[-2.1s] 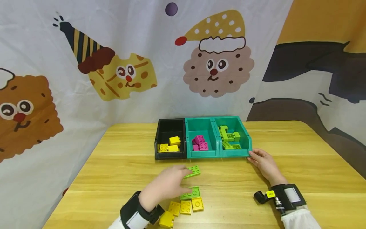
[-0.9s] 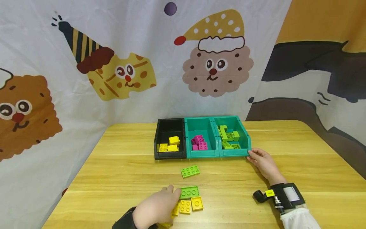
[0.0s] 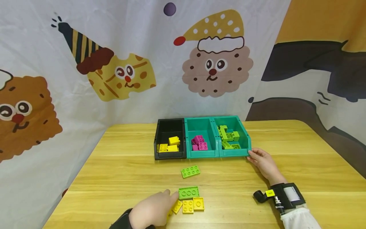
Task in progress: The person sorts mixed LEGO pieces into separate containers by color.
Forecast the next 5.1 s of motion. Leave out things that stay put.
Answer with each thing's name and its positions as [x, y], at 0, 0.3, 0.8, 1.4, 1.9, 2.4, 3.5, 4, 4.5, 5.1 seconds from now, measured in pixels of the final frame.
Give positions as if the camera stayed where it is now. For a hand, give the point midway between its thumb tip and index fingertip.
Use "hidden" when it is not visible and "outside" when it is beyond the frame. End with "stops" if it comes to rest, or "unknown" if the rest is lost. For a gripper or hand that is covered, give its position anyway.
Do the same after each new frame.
yellow curved LEGO brick: [170, 214] [170, 206] [172, 191] [172, 170] [165, 143] [165, 135] hidden [167, 138] [167, 135] [167, 135]
left hand: [174, 213] [172, 204] [175, 196] [176, 172] [168, 143] [168, 136] [167, 142] [174, 143] [176, 142] [178, 140]

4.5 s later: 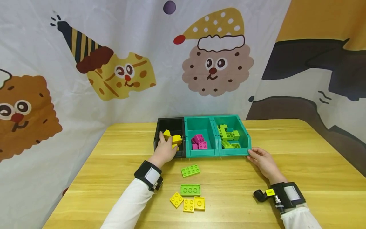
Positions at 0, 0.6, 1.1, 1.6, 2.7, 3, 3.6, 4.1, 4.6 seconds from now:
left hand: [176, 142] [178, 139] [186, 156] [187, 182] [182, 196] [182, 195] [184, 195] [180, 199] [179, 197]

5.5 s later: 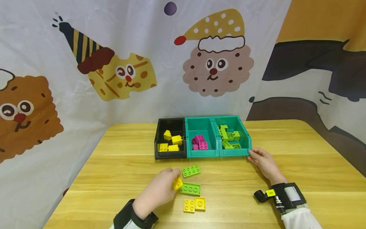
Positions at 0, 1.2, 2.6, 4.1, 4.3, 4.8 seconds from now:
yellow square LEGO plate: [178, 184] [171, 145] stops
left hand: [179, 186] [173, 145] [173, 143] [198, 167] [200, 181] [200, 201]

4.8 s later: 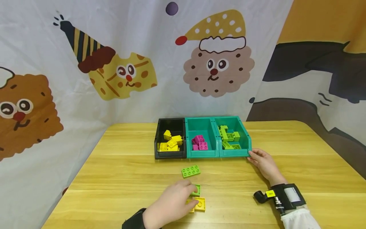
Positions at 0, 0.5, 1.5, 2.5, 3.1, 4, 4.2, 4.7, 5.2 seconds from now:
yellow square LEGO plate: [190, 205] [191, 209] [191, 210] [180, 183] [178, 172] [170, 145] [170, 143] [172, 145] [173, 147]
left hand: [200, 201] [200, 216] [195, 214] [186, 185] [184, 173] [173, 145] stops

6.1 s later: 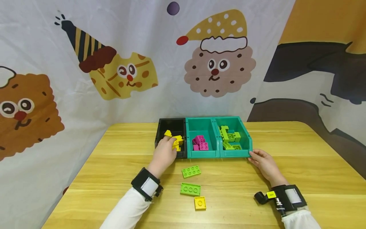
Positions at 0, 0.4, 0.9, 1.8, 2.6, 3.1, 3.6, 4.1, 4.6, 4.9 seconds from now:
left hand: [177, 145] [191, 147] [197, 165] [159, 146] [172, 154] [194, 179] [195, 182] [193, 181] [194, 174] [195, 174]

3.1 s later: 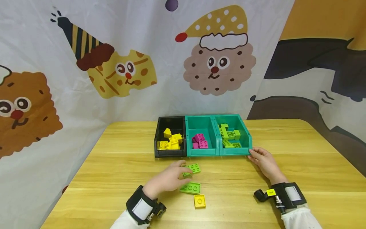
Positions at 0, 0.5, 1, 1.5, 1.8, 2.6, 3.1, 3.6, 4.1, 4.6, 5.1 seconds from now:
green rectangular LEGO plate: [192, 169] [192, 169] [192, 170] [193, 171] [193, 170] [195, 159] [208, 139] [219, 130] [226, 136] hidden hidden
left hand: [194, 178] [195, 181] [193, 180] [193, 173] [194, 172] [197, 161] [209, 139] [219, 131] [227, 134] [228, 146] [230, 155]

